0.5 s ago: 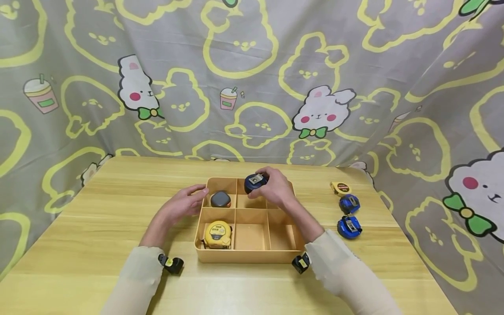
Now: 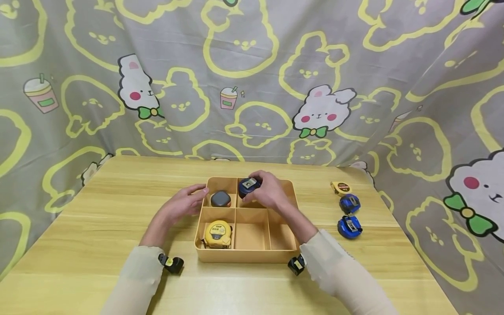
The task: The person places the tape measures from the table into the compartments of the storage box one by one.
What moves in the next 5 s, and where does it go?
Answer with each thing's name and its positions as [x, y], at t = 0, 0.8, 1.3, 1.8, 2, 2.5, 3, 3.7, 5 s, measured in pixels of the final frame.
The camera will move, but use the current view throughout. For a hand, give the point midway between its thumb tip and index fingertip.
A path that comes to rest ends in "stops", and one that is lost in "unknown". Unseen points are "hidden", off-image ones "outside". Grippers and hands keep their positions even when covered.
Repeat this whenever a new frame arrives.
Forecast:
black tape measure with metal clip: [249, 186] [247, 189] [247, 190] [247, 190] [247, 190] [247, 192] [246, 194] stops
right hand: [246, 190] [244, 193] [244, 194] [245, 194] [245, 196] [245, 197] stops

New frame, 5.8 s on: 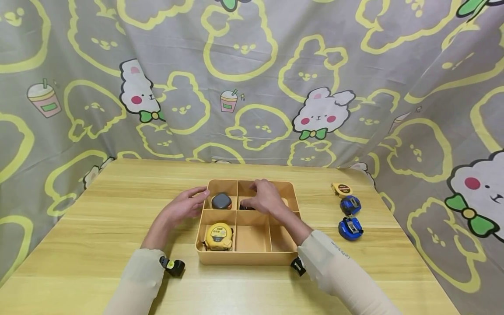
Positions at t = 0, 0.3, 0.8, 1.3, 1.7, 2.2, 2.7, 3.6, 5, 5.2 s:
right hand: [245, 196] [246, 195] [248, 194] [254, 195] [257, 200] [258, 205] [266, 201] [326, 179] [358, 194] [356, 199]

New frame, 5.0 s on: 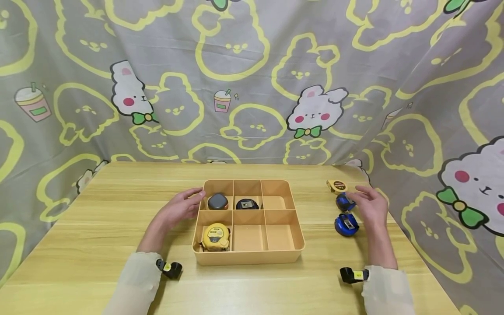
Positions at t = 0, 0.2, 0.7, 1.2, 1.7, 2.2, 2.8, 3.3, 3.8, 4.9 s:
bright blue tape measure with metal clip: [346, 225] [346, 225] [346, 225] [347, 225] [344, 224] [335, 218] [324, 213] [323, 212] stops
right hand: [353, 190] [351, 196] [349, 215] [349, 225] [346, 224] [336, 219] [324, 215] [323, 211] stops

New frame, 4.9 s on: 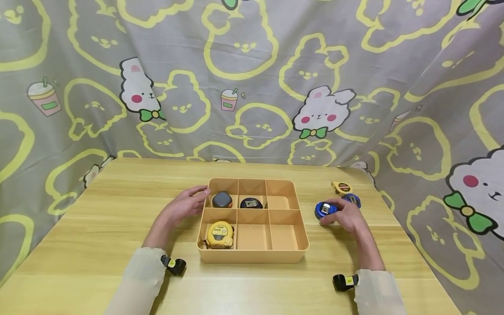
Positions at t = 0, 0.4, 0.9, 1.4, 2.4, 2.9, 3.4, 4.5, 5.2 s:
bright blue tape measure with metal clip: [326, 210] [326, 207] [324, 200] [321, 193] [305, 191] [298, 193] [292, 195] [281, 194] [280, 196]
right hand: [326, 213] [326, 209] [322, 203] [319, 196] [303, 193] [296, 194] [290, 196] [277, 197] [277, 198]

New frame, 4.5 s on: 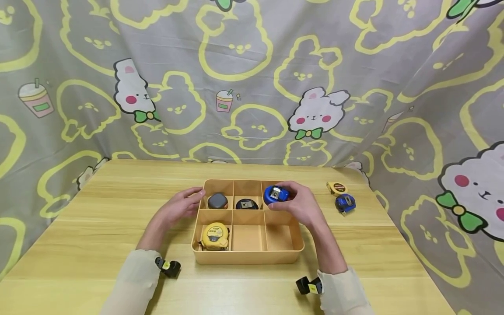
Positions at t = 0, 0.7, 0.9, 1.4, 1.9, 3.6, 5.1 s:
bright blue tape measure with metal clip: [276, 195] [275, 197] [275, 198] [267, 201] [258, 207] [246, 220] [247, 228]
right hand: [273, 197] [272, 199] [271, 199] [263, 203] [254, 210] [242, 223] [242, 234]

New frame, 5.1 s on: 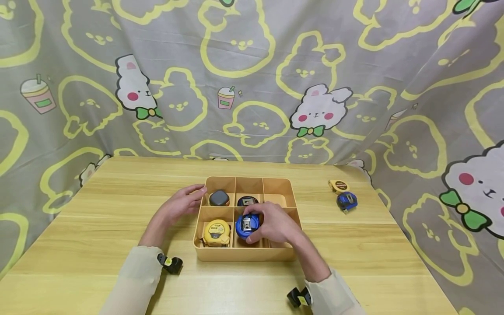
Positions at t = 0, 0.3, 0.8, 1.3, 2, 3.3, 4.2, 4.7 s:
right hand: [244, 231] [244, 234] [243, 235] [244, 235] [246, 225] [277, 188] [314, 178] [331, 174]

